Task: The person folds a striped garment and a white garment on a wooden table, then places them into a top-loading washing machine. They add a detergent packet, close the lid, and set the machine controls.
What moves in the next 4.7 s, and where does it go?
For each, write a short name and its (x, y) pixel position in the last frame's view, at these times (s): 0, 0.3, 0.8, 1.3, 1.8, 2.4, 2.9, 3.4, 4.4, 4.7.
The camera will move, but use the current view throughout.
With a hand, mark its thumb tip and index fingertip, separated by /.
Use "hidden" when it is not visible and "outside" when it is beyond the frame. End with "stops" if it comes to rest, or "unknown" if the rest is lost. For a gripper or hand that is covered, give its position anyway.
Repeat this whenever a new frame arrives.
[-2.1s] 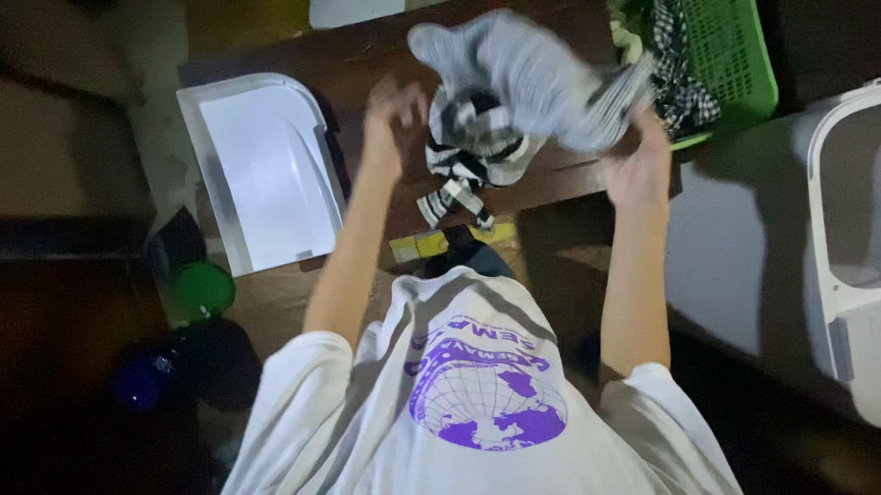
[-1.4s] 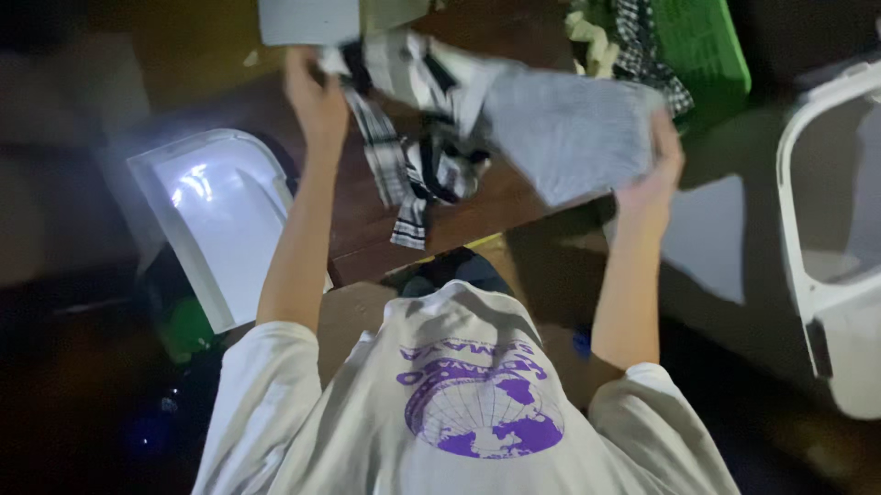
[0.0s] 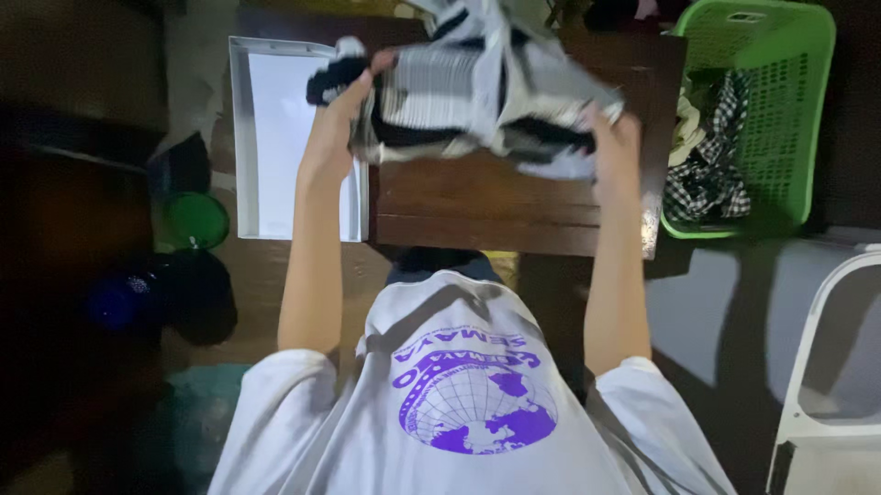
gray, black and white striped sweater: (475, 96) (452, 154) (442, 162) (436, 164) (419, 168) (451, 161) (448, 183) (460, 210) (481, 231) (482, 235)
left hand: (363, 80)/(372, 76) (386, 187)/(386, 187) (476, 235)/(447, 217) (422, 202)/(430, 198) (392, 183)/(385, 172) (459, 181)/(455, 158) (452, 192)/(450, 199) (461, 199)/(451, 196) (479, 225)/(475, 204) (494, 215)/(491, 211)
right hand: (596, 115)/(598, 117) (509, 214)/(502, 227) (487, 274)/(483, 274) (481, 282)/(475, 286) (475, 213)/(473, 212) (519, 179)/(520, 175) (481, 230)/(484, 217) (517, 245)/(516, 229) (522, 252)/(531, 250) (522, 248)/(533, 249)

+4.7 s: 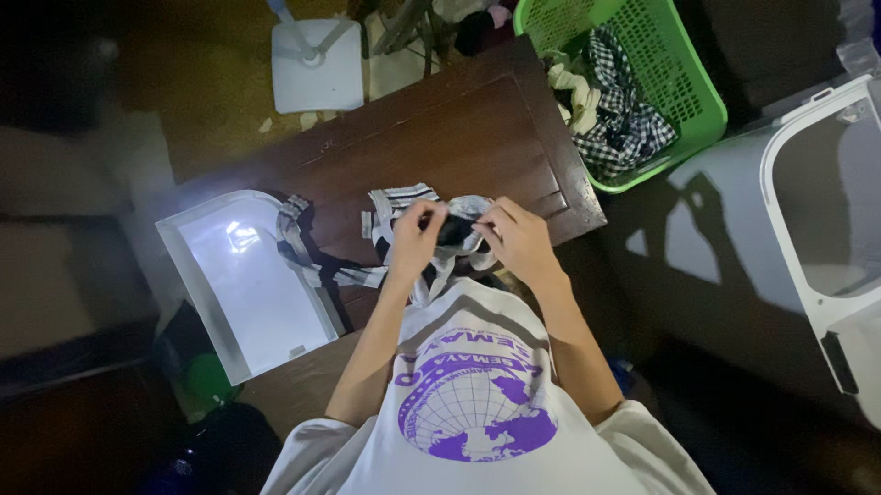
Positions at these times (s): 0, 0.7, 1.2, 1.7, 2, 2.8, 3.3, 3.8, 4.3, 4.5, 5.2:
gray, black and white striped sweater: (440, 234) (431, 233) (434, 233) (432, 232) (430, 232) (426, 233) (427, 234) (436, 229) (454, 225) stops
left hand: (443, 211)/(440, 208) (438, 216)/(436, 219) (450, 240)/(447, 227) (437, 212)/(434, 214) (434, 222)/(433, 223) (426, 212)/(428, 218) (426, 216)/(427, 219) (404, 227)/(410, 231) (436, 214)/(433, 208) (431, 210)/(432, 214) (440, 213)/(438, 206)
right hand: (477, 227)/(487, 222) (470, 243)/(464, 225) (473, 230)/(477, 222) (461, 226)/(464, 216) (463, 232)/(468, 226) (453, 239)/(455, 224) (453, 238)/(453, 230) (462, 240)/(454, 231) (487, 197)/(484, 194) (494, 199)/(488, 195) (485, 198)/(485, 190)

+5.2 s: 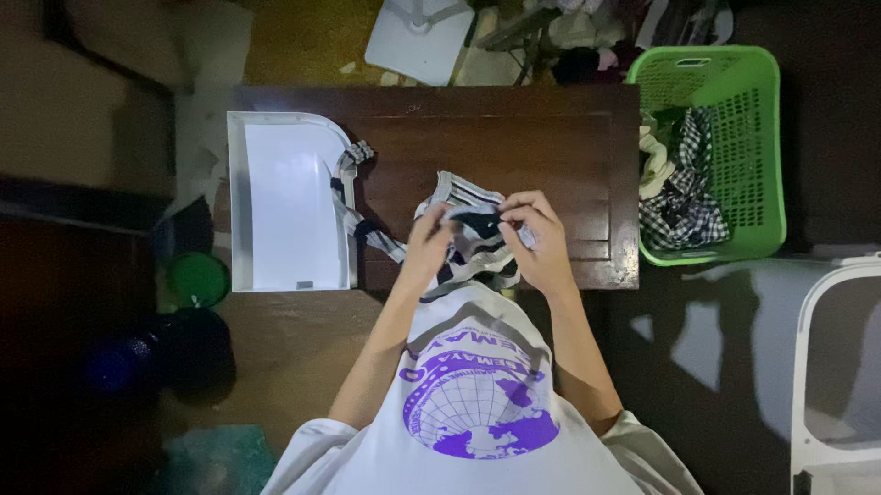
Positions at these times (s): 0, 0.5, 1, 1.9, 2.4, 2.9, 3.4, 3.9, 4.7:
gray, black and white striped sweater: (465, 237) (464, 235) (461, 236) (446, 230) (457, 235) (448, 229) (444, 227) (452, 225) (456, 228)
left hand: (453, 225)/(454, 218) (455, 214)/(451, 234) (461, 206)/(459, 217) (494, 235)/(486, 235) (460, 202)/(454, 213) (472, 236)/(474, 232) (481, 233)/(478, 235) (490, 226)/(486, 221) (467, 229)/(456, 237)
right hand: (501, 226)/(504, 219) (501, 225)/(505, 212) (517, 239)/(521, 219) (509, 251)/(515, 236) (521, 240)/(528, 240) (502, 251)/(506, 238) (489, 266)/(490, 236) (516, 232)/(524, 235) (510, 243)/(516, 234)

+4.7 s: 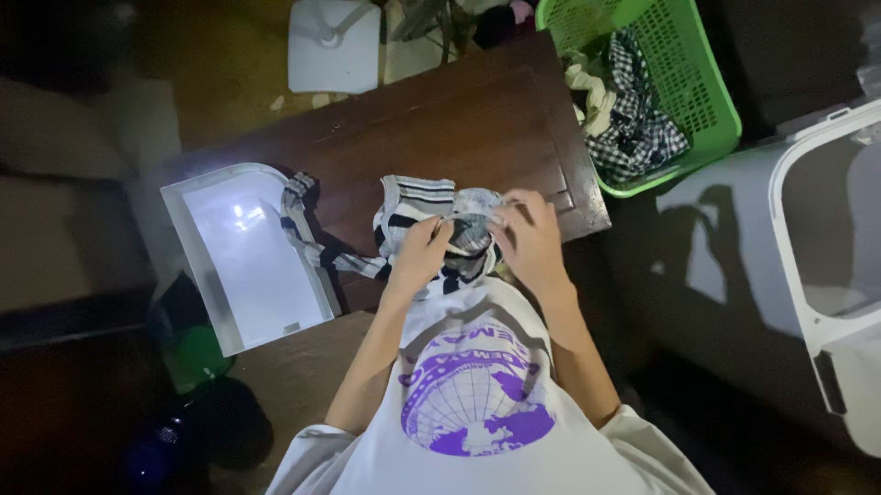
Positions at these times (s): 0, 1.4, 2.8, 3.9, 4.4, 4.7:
left hand: (450, 226)/(443, 237) (450, 223)/(454, 220) (457, 254)/(446, 215) (451, 248)/(455, 240) (447, 237)/(442, 237) (449, 236)/(450, 230)
right hand: (494, 232)/(497, 222) (487, 221)/(495, 220) (500, 236)/(495, 222) (498, 245)/(499, 235) (482, 251)/(481, 226) (493, 253)/(488, 225)

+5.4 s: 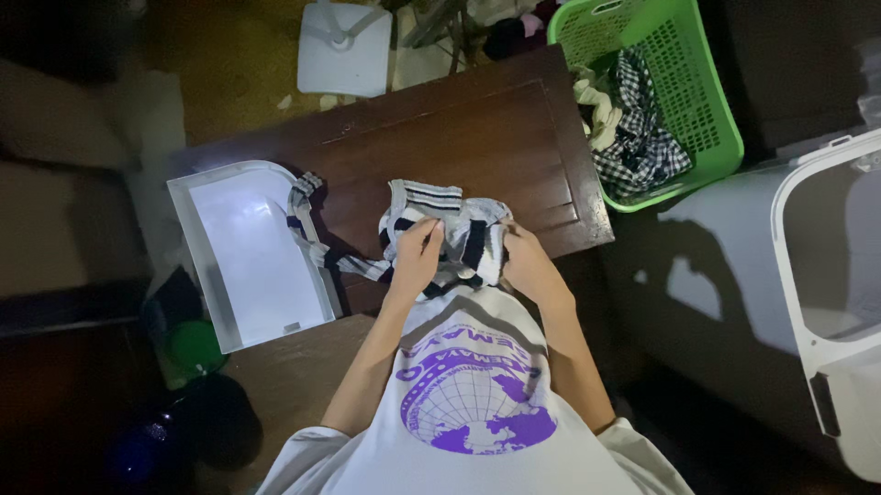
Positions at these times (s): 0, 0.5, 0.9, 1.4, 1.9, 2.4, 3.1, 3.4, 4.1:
left hand: (441, 225)/(436, 235) (456, 235)/(458, 231) (451, 233)/(452, 229) (453, 233)/(455, 231) (457, 230)/(457, 228) (430, 221)/(431, 226) (479, 230)/(473, 219) (476, 231)/(474, 220) (467, 217)/(471, 208)
right hand: (496, 253)/(489, 236) (496, 248)/(490, 236) (489, 262)/(494, 223) (486, 258)/(488, 232) (482, 257)/(491, 222) (617, 204)/(622, 209) (532, 239)/(519, 227) (528, 230)/(527, 220) (532, 219)/(535, 222)

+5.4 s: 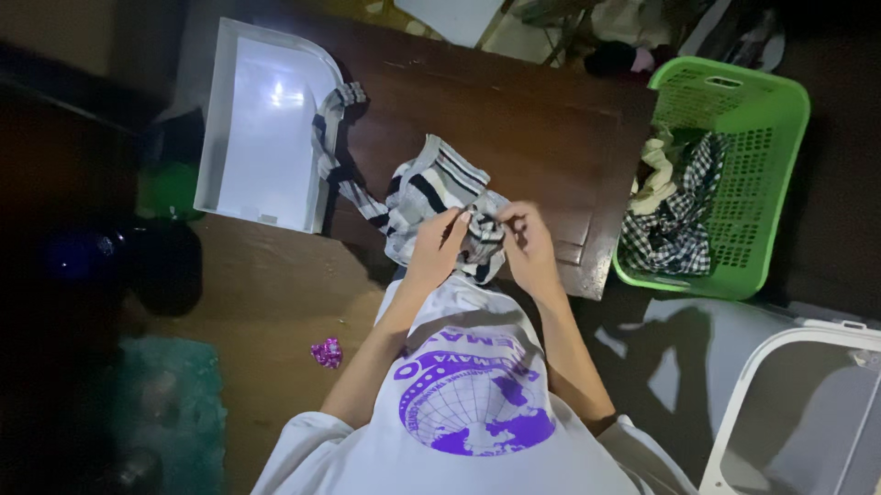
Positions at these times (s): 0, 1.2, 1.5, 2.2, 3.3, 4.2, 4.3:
gray, black and white striped sweater: (440, 210) (430, 197) (440, 208) (429, 248) outside outside outside
left hand: (466, 218)/(461, 231) (436, 201)/(434, 193) (402, 187)/(397, 188) (429, 224)/(439, 222) outside (735, 459)/(755, 463) (739, 456)/(759, 460)
right hand: (500, 231)/(500, 220) (474, 212)/(472, 201) (461, 235)/(501, 207) (464, 247)/(454, 247) outside outside outside

